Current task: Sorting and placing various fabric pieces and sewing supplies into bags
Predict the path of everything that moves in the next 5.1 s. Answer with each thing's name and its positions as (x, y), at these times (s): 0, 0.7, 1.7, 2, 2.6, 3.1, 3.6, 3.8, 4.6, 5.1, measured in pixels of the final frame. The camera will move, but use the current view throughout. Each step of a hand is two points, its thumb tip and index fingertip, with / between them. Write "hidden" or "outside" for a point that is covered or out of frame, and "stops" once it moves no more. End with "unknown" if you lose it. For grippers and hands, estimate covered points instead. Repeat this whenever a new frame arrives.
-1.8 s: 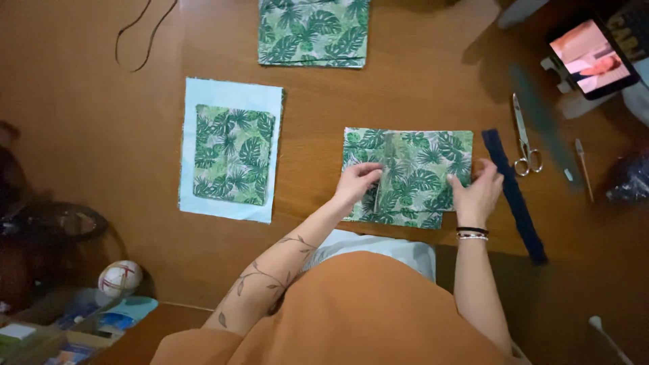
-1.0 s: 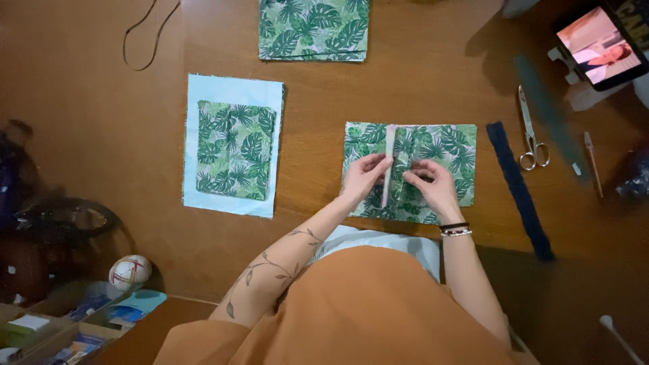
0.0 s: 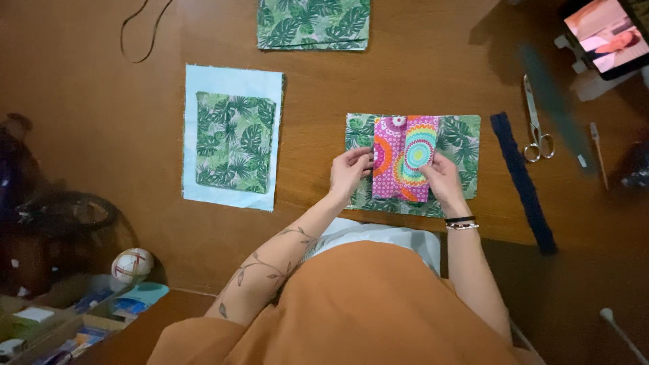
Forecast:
left hand: (369, 156)/(370, 148) (352, 160)/(348, 141) (382, 185)/(390, 177) (382, 184)/(391, 176) (383, 184)/(389, 177) (367, 160)/(359, 150) (380, 166)/(376, 152) (374, 175)/(382, 171) (376, 174)/(382, 159) (365, 164)/(365, 136)
right hand: (415, 169)/(414, 157) (415, 167)/(413, 157) (408, 169)/(408, 161) (410, 171)/(409, 160) (408, 167)/(408, 160) (405, 155)/(403, 150) (382, 170)/(407, 153) (401, 166)/(411, 157) (397, 167)/(410, 158) (396, 163)/(413, 156)

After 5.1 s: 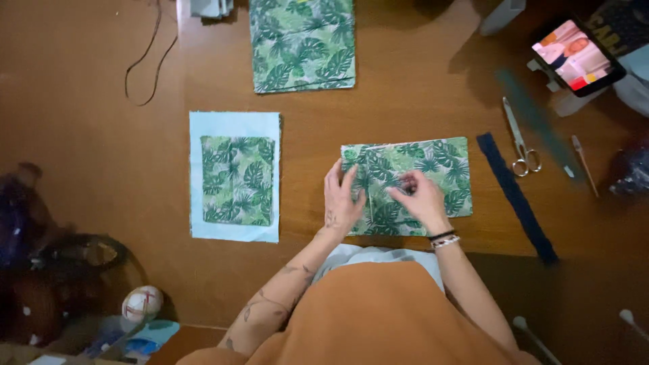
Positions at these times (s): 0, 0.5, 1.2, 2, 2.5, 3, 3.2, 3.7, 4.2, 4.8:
stack of leaf-print fabric pieces with colorful linings: (406, 186) (405, 187) (386, 191) (393, 183) stops
navy blue zipper strip: (516, 199) (512, 196) (556, 173) (503, 197) (452, 192) (532, 161) (515, 159) (473, 101) (458, 73) (458, 73)
left hand: (361, 192)/(358, 166) (376, 181)/(356, 164) (352, 181)/(344, 175) (475, 170)/(476, 167) (384, 174)/(370, 174) (448, 171)/(445, 169) (488, 187)/(491, 182) (437, 173)/(438, 173) (416, 77)/(418, 75) (405, 58)/(407, 56)
right hand: (390, 188)/(405, 180) (505, 197)/(519, 188) (547, 186)/(552, 170) (506, 202)/(498, 203) (520, 200)/(516, 203) (585, 184)/(576, 177) (522, 187)/(521, 179) (476, 126)/(481, 115) outside outside

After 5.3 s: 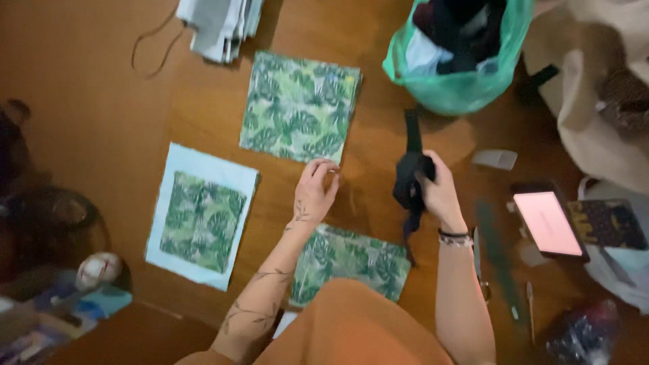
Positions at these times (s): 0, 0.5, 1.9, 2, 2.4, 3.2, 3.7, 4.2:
left hand: (335, 178)/(338, 171) (360, 227)/(361, 224) (368, 167)/(374, 153) (363, 182)/(368, 168) (355, 192)/(359, 181) (361, 205)/(366, 195) (360, 226)/(364, 219) (339, 270)/(338, 254)
right hand: (416, 173)/(413, 158) (424, 159)/(443, 135) (494, 34)/(490, 16) (488, 32)/(478, 21) (450, 30)/(441, 13) (470, 73)/(468, 53) (449, 118)/(441, 112) (419, 239)/(420, 230)

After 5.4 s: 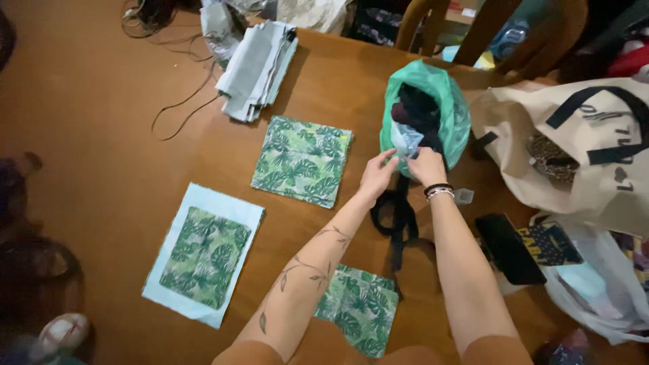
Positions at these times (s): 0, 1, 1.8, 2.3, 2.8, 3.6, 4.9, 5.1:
green plastic bag: (424, 117) (429, 116) (441, 111) (427, 131) stops
small pale blue plastic bag: (408, 139) (454, 111) (442, 132) (432, 141) stops
white plastic bag: hidden (404, 121) (362, 139) (318, 305) (418, 343) outside stops
left hand: (399, 158)/(399, 149) (427, 142)/(400, 146) (330, 168)/(326, 161) (298, 329)/(303, 301) outside/(421, 358) (327, 310)/(319, 307) (315, 311)/(317, 312) (324, 306)/(307, 296)
right hand: (405, 155)/(409, 156) (467, 116)/(458, 120) (425, 159)/(432, 157) (337, 290)/(343, 280) outside/(418, 335) outside/(443, 364) outside/(427, 364) outside/(425, 364)

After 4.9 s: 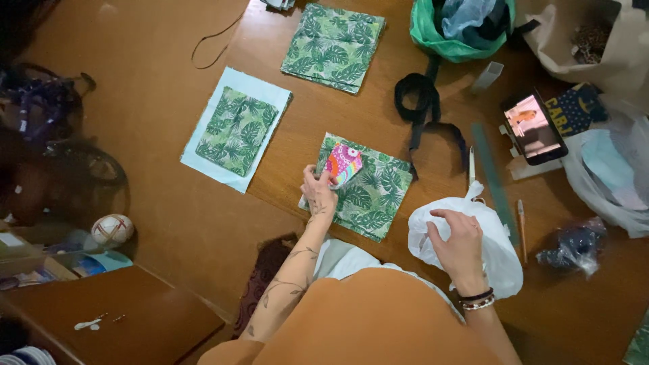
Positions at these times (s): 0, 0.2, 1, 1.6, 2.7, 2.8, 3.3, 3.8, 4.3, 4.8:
left hand: (328, 189)/(330, 186) (337, 186)/(323, 170) (329, 189)/(336, 183) stops
right hand: (430, 224)/(430, 213) (428, 224)/(428, 214) (424, 224)/(425, 214) (424, 226)/(425, 216) (461, 218)/(459, 212) stops

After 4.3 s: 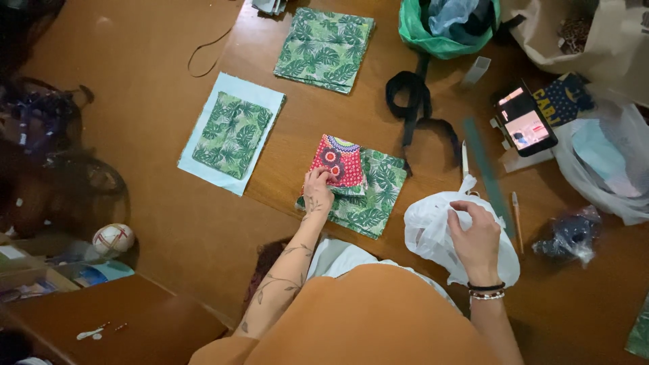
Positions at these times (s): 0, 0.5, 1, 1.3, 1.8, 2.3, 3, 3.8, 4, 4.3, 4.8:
stack of leaf-print fabric pieces with colorful linings: (354, 187) (354, 186) (354, 185) (355, 186) (354, 185) (353, 185) (355, 183) (314, 198) (242, 189) (169, 175) (156, 132)
small leaf-print fabric pouch: (232, 136) (232, 136) (232, 136) (232, 136) (232, 136) (232, 136) (232, 136) (232, 136) (232, 136) (239, 139) (247, 141)
left hand: (325, 189)/(333, 184) (325, 188)/(333, 183) (323, 186)/(320, 156) (332, 185)/(321, 153) (333, 182)/(329, 166) (329, 185)/(334, 186) (330, 186)/(306, 170) (286, 193)/(285, 192) (217, 197)/(221, 199) (162, 190)/(170, 194) (147, 156)/(153, 158)
right hand: (451, 212)/(451, 206) (451, 210)/(449, 205) (450, 211)/(449, 205) (449, 210)/(447, 205) (450, 210)/(448, 206) (447, 211)/(446, 205) (445, 210)/(443, 205) (362, 173)/(360, 169) (292, 133)/(289, 128) (234, 117)/(241, 96) (248, 116)/(244, 110)

